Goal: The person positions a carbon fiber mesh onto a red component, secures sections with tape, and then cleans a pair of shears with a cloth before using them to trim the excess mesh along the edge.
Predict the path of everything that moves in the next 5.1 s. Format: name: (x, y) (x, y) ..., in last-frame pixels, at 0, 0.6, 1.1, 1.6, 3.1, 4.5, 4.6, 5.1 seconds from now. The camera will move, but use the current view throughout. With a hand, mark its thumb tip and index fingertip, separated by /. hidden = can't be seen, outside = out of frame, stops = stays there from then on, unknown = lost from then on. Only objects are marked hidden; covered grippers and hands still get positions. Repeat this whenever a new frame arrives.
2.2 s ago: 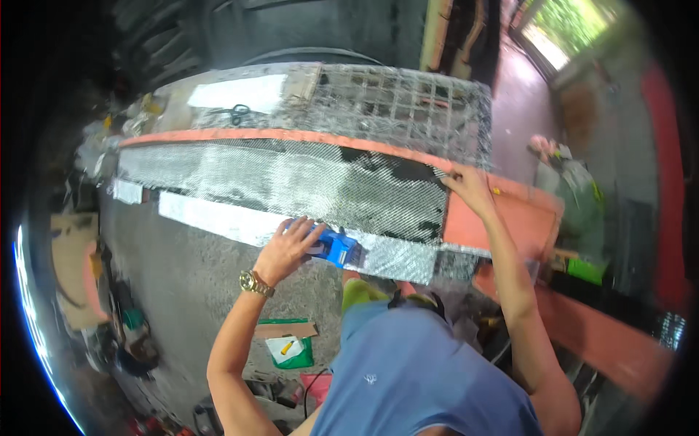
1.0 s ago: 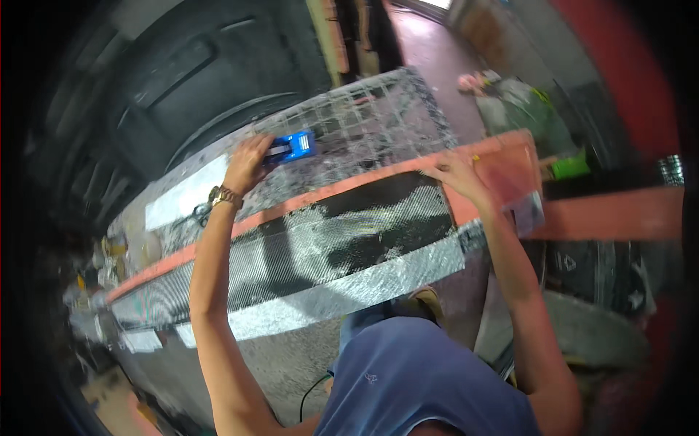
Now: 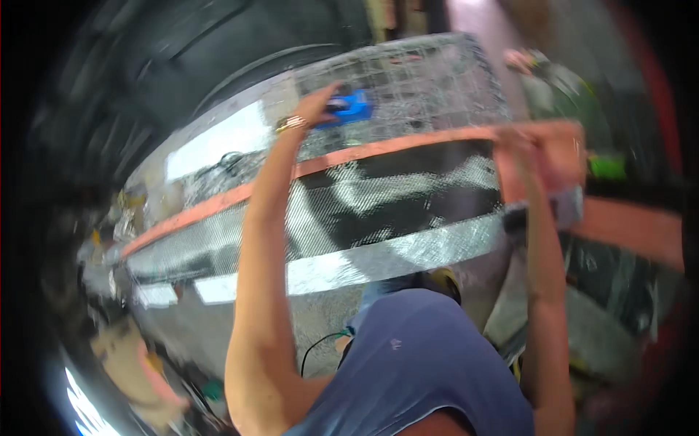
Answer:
black-handled shears: (224, 165) (222, 171) (233, 166) (154, 193) (226, 403) (133, 344) (129, 339) (117, 323)
left hand: (335, 121)/(342, 82) (230, 172)/(224, 171) (230, 164)/(223, 166) (133, 216)/(139, 219) (240, 392)/(241, 388) (138, 344)/(140, 344) (134, 337)/(137, 338) (124, 321)/(126, 324)
right hand: (498, 133)/(494, 135) (570, 258)/(566, 259) (519, 341)/(516, 346) (537, 263)/(529, 265) (238, 389)/(243, 382) (109, 287)/(104, 276) (112, 284)/(109, 273) (127, 293)/(117, 281)

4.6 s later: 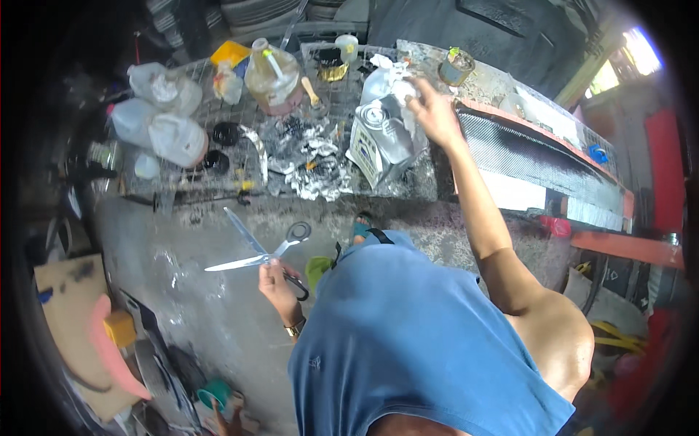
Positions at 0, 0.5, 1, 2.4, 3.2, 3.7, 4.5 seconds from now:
black-handled shears: (269, 257) (253, 200) (241, 198) (239, 205) (250, 214) (264, 213) (264, 219)
white cloth: (404, 92) (386, 117) (445, 101) (455, 118) (396, 107) (263, 197) (272, 169)
metal lacquer thinner can: (380, 142) (380, 142) (409, 138) (399, 138) (380, 145) (389, 139) (389, 139)
left hand: (273, 257)/(281, 263) (254, 205)/(256, 217) (243, 204)/(250, 210) (244, 212)/(248, 222) (246, 219)/(257, 228) (261, 218)/(268, 231) (262, 222)/(271, 236)
right hand: (409, 101)/(408, 83) (377, 145)/(389, 108) (434, 117)/(449, 107) (437, 129)/(445, 118) (394, 119)/(403, 107) (277, 209)/(265, 192) (281, 179)/(280, 168)

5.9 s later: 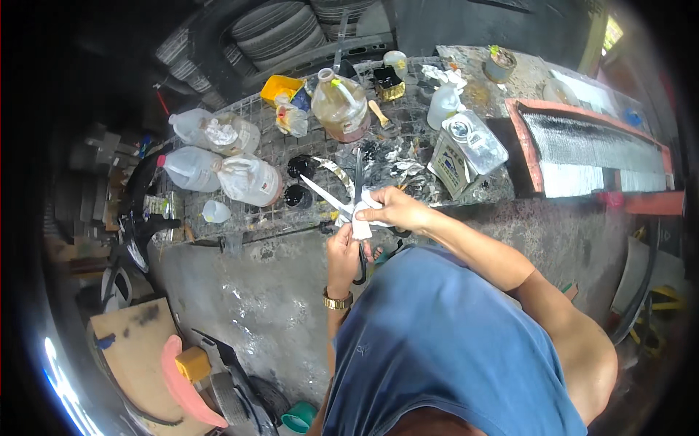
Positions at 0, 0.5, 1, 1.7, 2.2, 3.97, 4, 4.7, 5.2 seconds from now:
black-handled shears: (352, 216) (366, 231) (359, 196) (380, 208) (362, 232) (379, 239) (381, 238) (387, 238) (391, 241)
white cloth: (365, 215) (410, 100) (367, 196) (378, 186) (397, 170) (382, 193) (380, 194) (377, 189) (377, 195)
left hand: (358, 227)/(367, 233) (368, 240)/(375, 252) (370, 210)/(354, 191) (388, 229)/(381, 244) (362, 236)/(369, 244) (382, 239)/(391, 238) (383, 238)/(393, 239) (389, 244)/(397, 256) (392, 240)/(401, 253)
right hand: (360, 219)/(357, 216) (411, 103)/(406, 103) (365, 188)/(358, 186) (375, 182)/(369, 182) (399, 170)/(391, 174) (390, 205)/(391, 194) (385, 213)/(386, 201) (387, 210)/(378, 201) (386, 211)/(387, 203)

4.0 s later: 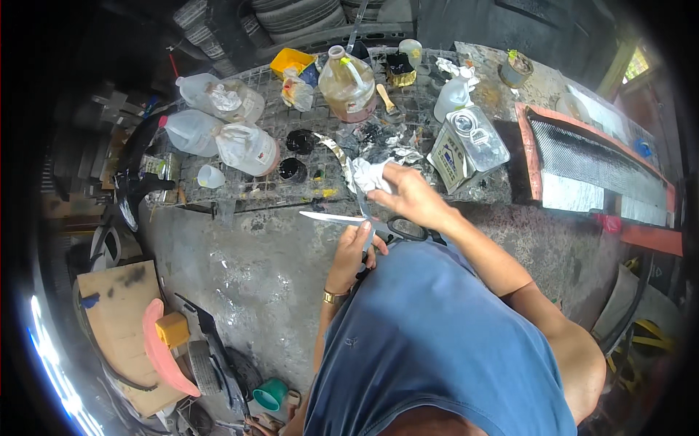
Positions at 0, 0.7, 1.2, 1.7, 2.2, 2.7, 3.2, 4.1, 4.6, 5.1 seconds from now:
black-handled shears: (366, 221) (372, 222) (376, 226) (374, 228) (381, 224) (381, 225) (379, 224) (384, 226) stops
white cloth: (370, 175) (368, 170) (367, 177) (410, 152) (378, 196) (380, 200) (391, 145) (382, 181) stops
left hand: (368, 221)/(378, 224) (374, 229)/(380, 242) (376, 225)/(384, 239) (375, 227)/(379, 245) (380, 223)/(386, 242) (382, 226)/(390, 244) (379, 226)/(388, 244) (384, 227)/(390, 244) stops
right hand: (373, 196)/(375, 183) (375, 194)/(368, 183) (375, 194)/(377, 186) (402, 143)/(397, 129) (388, 208)/(380, 191) (388, 214)/(381, 200) (395, 156)/(388, 139) (392, 199)/(382, 183) (395, 182)/(387, 166) (394, 183)/(386, 166)

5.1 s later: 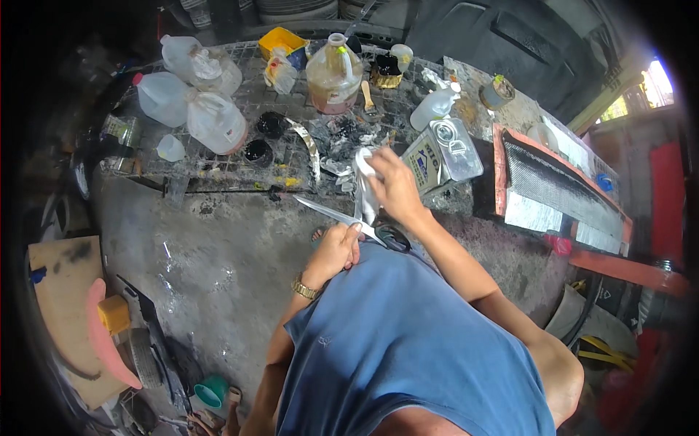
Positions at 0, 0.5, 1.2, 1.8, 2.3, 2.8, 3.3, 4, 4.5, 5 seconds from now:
white cloth: (366, 178) (364, 190) (358, 198) (365, 188) (361, 204) (357, 195) (370, 179) (376, 184) (379, 185) (378, 193)
right hand: (372, 182)/(367, 163) (373, 193)/(367, 175) (350, 198)/(348, 193) (379, 204)/(368, 190) (384, 213)/(367, 208) (378, 205)/(361, 198) (365, 181)/(356, 174) (367, 180)/(360, 180) (371, 180)/(362, 182) (364, 196)/(359, 187)

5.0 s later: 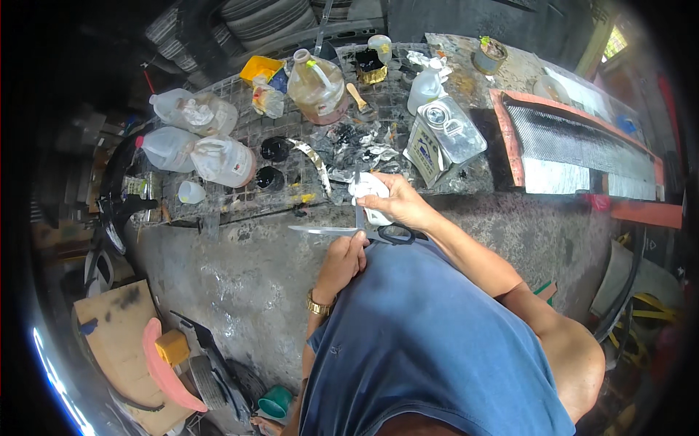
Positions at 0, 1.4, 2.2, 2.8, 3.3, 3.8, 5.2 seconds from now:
white cloth: (372, 195) (366, 190) (368, 214) (360, 180) (360, 216) (372, 128) (353, 140)
right hand: (359, 202)/(353, 194) (349, 198)/(348, 190) (363, 213)/(364, 200) (344, 173)/(344, 173) (350, 217)/(348, 215) (362, 133)/(358, 134) (338, 121)/(337, 133)

